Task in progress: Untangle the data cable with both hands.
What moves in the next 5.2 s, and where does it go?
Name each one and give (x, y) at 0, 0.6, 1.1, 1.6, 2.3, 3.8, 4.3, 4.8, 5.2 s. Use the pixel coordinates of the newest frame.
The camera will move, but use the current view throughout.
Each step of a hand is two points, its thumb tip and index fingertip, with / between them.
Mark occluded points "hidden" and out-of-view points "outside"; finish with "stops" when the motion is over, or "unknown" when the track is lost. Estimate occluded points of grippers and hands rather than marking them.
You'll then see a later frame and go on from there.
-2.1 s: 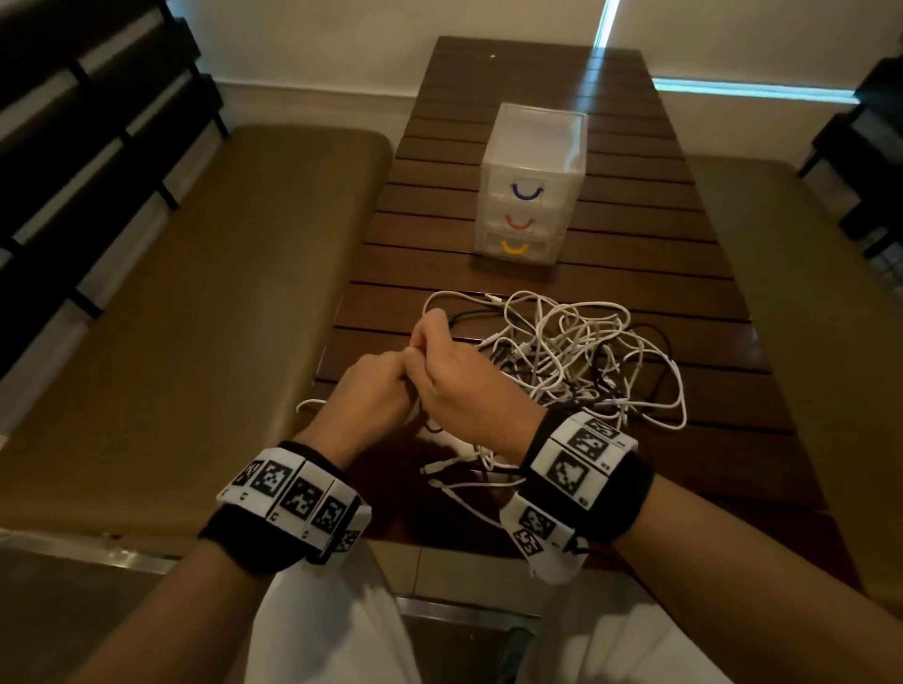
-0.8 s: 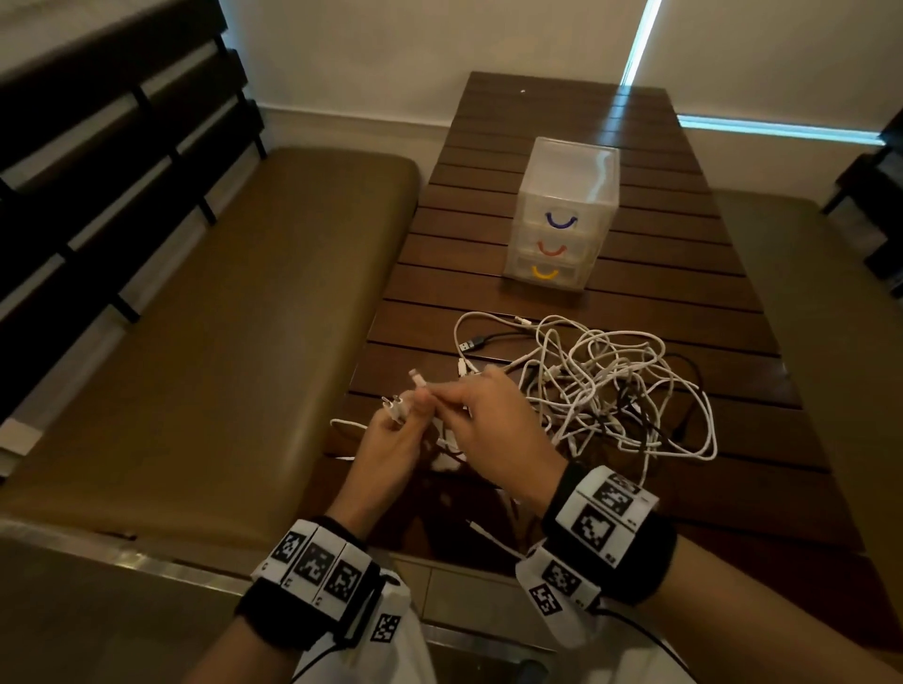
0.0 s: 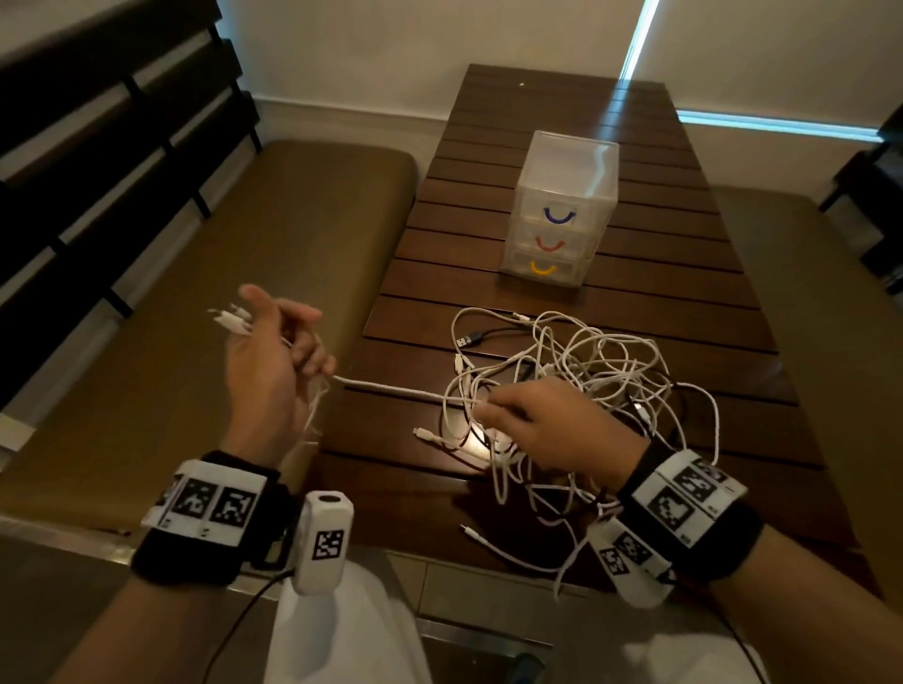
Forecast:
tangle of white and black data cables: (578, 381) (577, 379) (572, 385) (567, 361) (573, 360) (570, 362) stops
bunch of white data cables: (236, 323) (474, 399) (470, 420) (463, 389) (386, 322) (395, 353) (483, 404) (393, 313) (417, 361)
left hand: (257, 285)/(321, 322) (478, 386)/(483, 417) (469, 416)/(472, 443) (456, 393)/(466, 406) (390, 301)/(388, 269) (388, 351)/(414, 351) (463, 414)/(513, 362) (387, 317)/(413, 314) (395, 366)/(445, 311)
right hand: (472, 406)/(502, 434) (505, 403)/(527, 417) (573, 494)/(540, 439) (537, 380)/(542, 375) (524, 380)/(537, 399) (524, 371)/(529, 384) (496, 387)/(487, 401) (507, 374)/(510, 401) (448, 377)/(451, 387)

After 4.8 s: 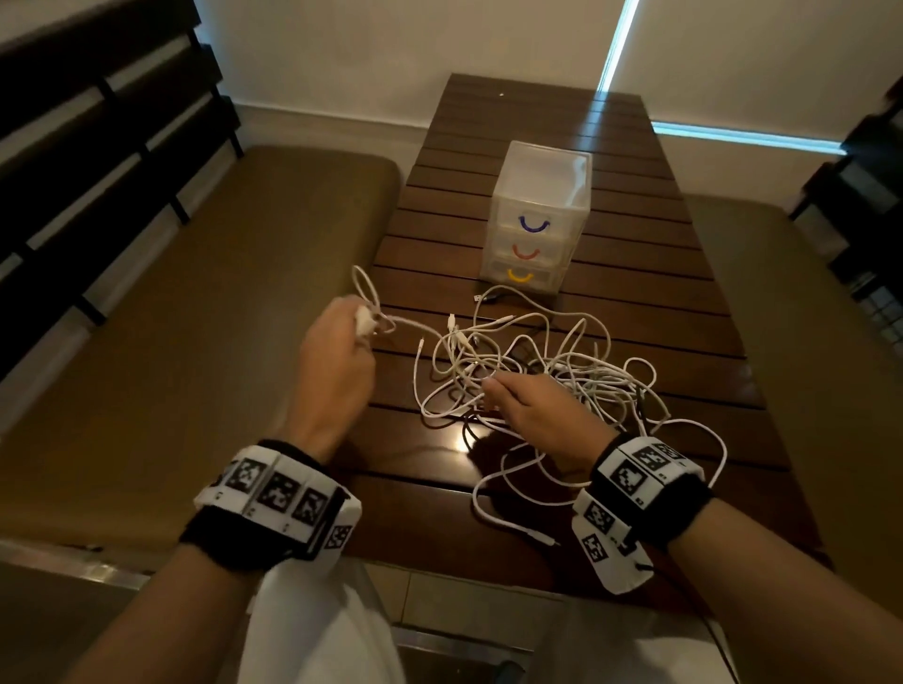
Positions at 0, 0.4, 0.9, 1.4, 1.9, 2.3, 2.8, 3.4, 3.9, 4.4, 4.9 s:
tangle of white and black data cables: (543, 374) (540, 374) (515, 388) (530, 374) (544, 376) (577, 374) (583, 376) (558, 390) (578, 383) stops
bunch of white data cables: (365, 322) (390, 369) (231, 381) (179, 413) (280, 358) (404, 330) (433, 335) (392, 350) (441, 362) (472, 368) (401, 313)
left hand: (359, 325)/(385, 322) (367, 375)/(418, 319) (227, 382)/(236, 386) (153, 421)/(159, 422) (287, 343)/(319, 366) (438, 312)/(463, 346) (450, 302)/(501, 358) (415, 314)/(428, 394) (459, 345)/(477, 364) (469, 360)/(448, 392) (408, 297)/(431, 276)
right hand: (481, 381)/(484, 408) (422, 385)/(426, 395) (338, 432)/(330, 429) (398, 395)/(415, 390) (408, 377)/(399, 371) (445, 386)/(425, 368) (460, 390)/(468, 418) (413, 415)/(431, 429) (444, 391)/(447, 397) (465, 388)/(468, 410) (467, 365)/(475, 393)

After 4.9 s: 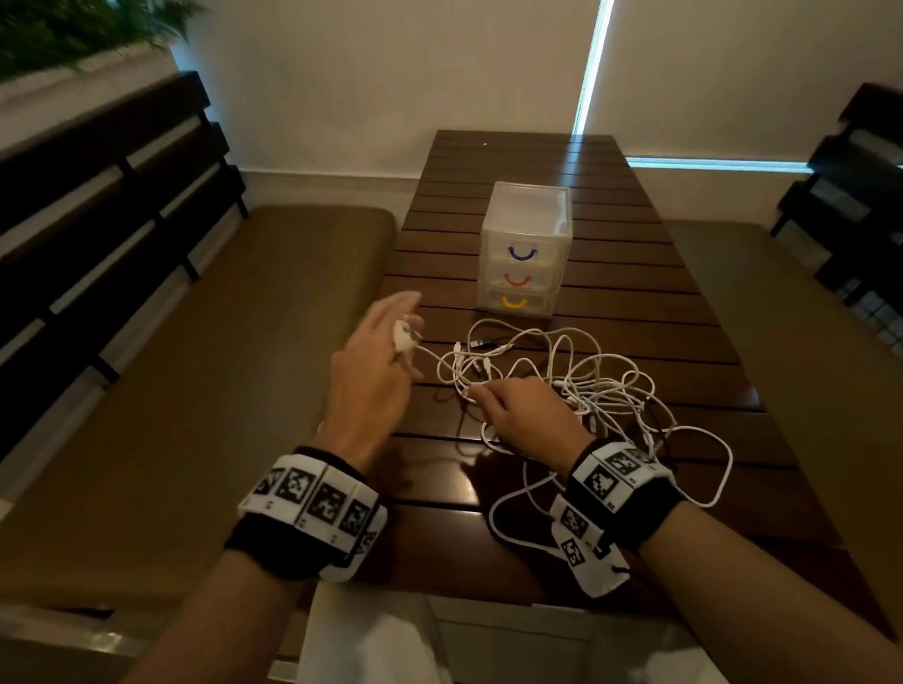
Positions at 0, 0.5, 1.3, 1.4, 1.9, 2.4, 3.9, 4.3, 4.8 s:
tangle of white and black data cables: (571, 388) (581, 388) (580, 380) (577, 384) (559, 387) (554, 386) (520, 394) (540, 392) (533, 396)
bunch of white data cables: (404, 337) (433, 356) (469, 403) (461, 395) (344, 326) (463, 419) (435, 402) (333, 383) (228, 390)
left hand: (409, 322)/(430, 302) (423, 353)/(438, 352) (457, 407)/(469, 397) (452, 395)/(459, 398) (338, 329)/(348, 335) (459, 434)/(484, 397) (418, 401)/(438, 389) (343, 389)/(359, 406) (226, 407)/(242, 389)
right hand: (470, 385)/(480, 413) (475, 397)/(486, 409) (474, 403)/(473, 404) (462, 400)/(473, 415) (480, 408)/(494, 428) (474, 421)/(472, 419) (474, 421)/(482, 435) (434, 403)/(442, 409) (405, 452)/(404, 451)

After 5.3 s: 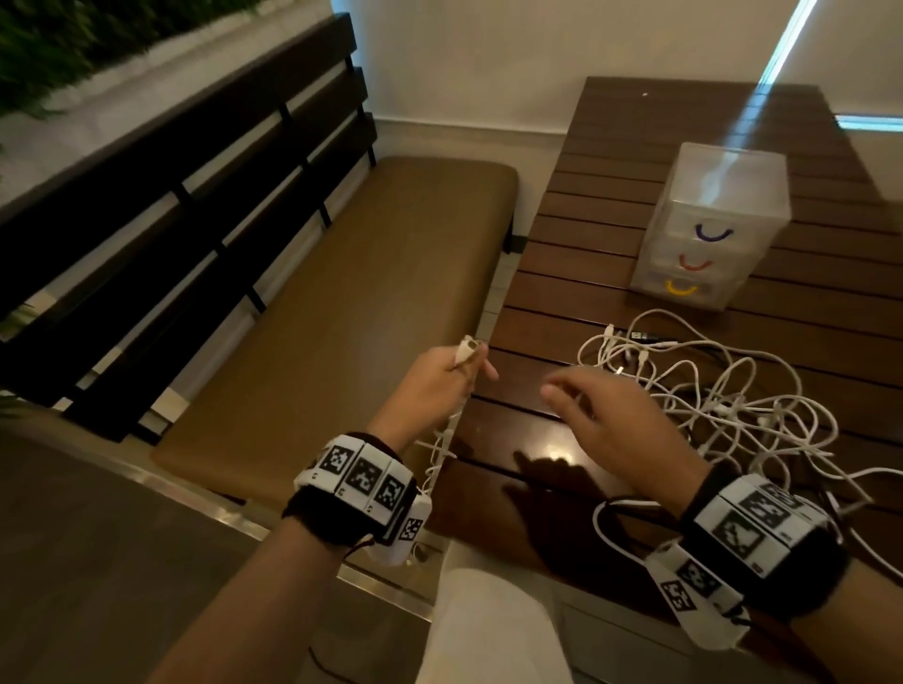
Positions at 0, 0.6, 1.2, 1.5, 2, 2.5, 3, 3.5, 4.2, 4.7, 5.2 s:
tangle of white and black data cables: (720, 402) (720, 402) (720, 402) (716, 409) (714, 411) (721, 406) (733, 414) (728, 405) (719, 409) (722, 412) (684, 415)
bunch of white data cables: (466, 353) (527, 394) (543, 393) (565, 429) (623, 489) (610, 481) (573, 441) (534, 386) (581, 422) (513, 383) (552, 398)
left hand: (484, 341)/(499, 379) (527, 408)/(534, 431) (555, 395)/(573, 439) (593, 417)/(582, 478) (625, 486)/(645, 487) (615, 480)/(638, 453) (600, 424)/(617, 464) (563, 370)/(584, 418) (588, 420)/(593, 450) (536, 364)/(551, 412) (563, 382)/(595, 379)
right hand: (543, 387)/(536, 382) (527, 384)/(522, 389) (564, 380)/(548, 369) (636, 514)/(643, 524) (656, 537)/(674, 543) (624, 441)/(630, 462) (629, 437)/(616, 420) (632, 436)/(643, 428) (633, 469)/(620, 433) (629, 446)/(632, 447) (696, 354)/(676, 374)

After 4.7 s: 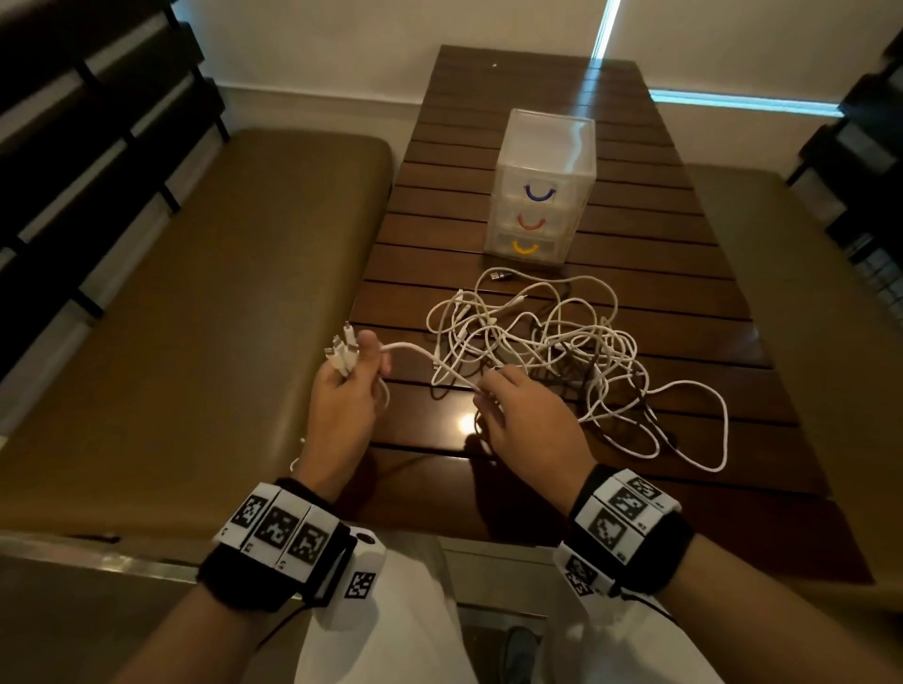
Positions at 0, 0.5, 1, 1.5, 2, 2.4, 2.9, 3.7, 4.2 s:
tangle of white and black data cables: (547, 353) (517, 360) (552, 363) (563, 362) (557, 365) (524, 371) (518, 366) (562, 363) (560, 357)
bunch of white data cables: (344, 353) (390, 362) (472, 402) (480, 398) (410, 346) (417, 356) (422, 365) (233, 338) (300, 352)
left hand: (366, 330)/(387, 375) (399, 345)/(429, 337) (471, 411)/(492, 408) (478, 407)/(487, 409) (433, 333)/(455, 364) (437, 336)/(458, 375) (440, 343)/(461, 378) (246, 324)/(281, 337) (314, 336)/(341, 360)
right hand: (475, 396)/(480, 397) (513, 303)/(500, 324) (483, 325)/(465, 349) (474, 335)/(446, 343) (479, 406)/(478, 420) (543, 337)/(522, 348) (567, 315)/(545, 323) (377, 367)/(368, 362) (449, 355)/(434, 357)

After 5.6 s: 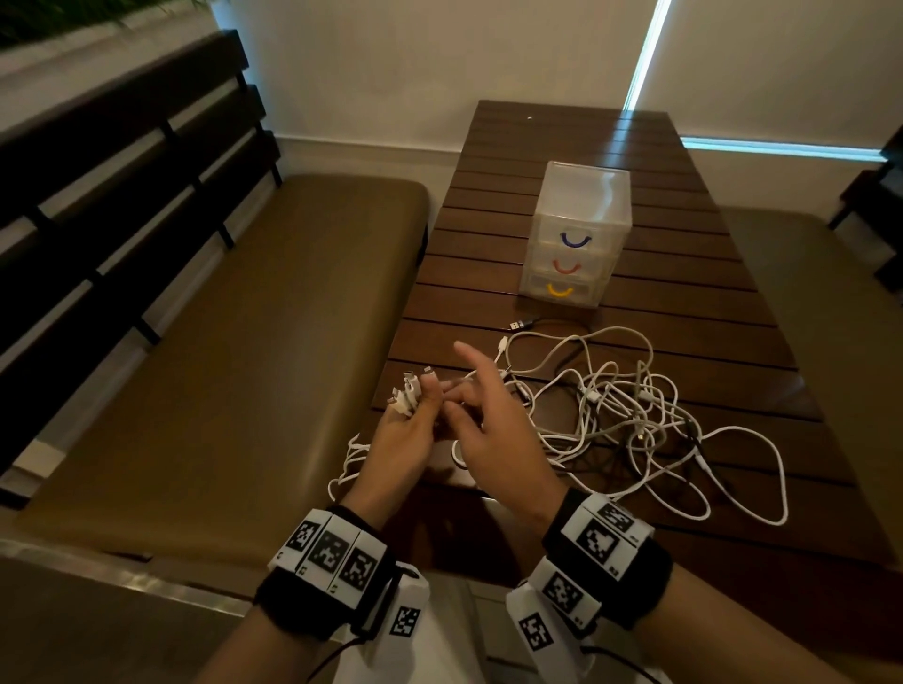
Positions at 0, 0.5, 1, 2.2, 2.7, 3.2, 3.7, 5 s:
tangle of white and black data cables: (614, 409) (616, 410) (607, 409) (603, 411) (587, 417) (596, 427) (592, 422) (575, 430)
bunch of white data cables: (408, 395) (348, 362) (479, 406) (499, 426) (454, 395) (435, 371) (494, 432) (399, 373)
left hand: (430, 374)/(470, 384) (367, 331)/(419, 367) (512, 397)/(510, 410) (495, 427)/(509, 429) (444, 413)/(483, 354) (427, 373)/(449, 373) (482, 441)/(522, 407) (399, 374)/(418, 378)
right hand: (447, 402)/(451, 346) (476, 412)/(478, 386) (508, 416)/(520, 446) (521, 428)/(534, 454) (550, 410)/(551, 433) (546, 420)/(549, 446) (525, 418)/(526, 440) (511, 415)/(521, 438)

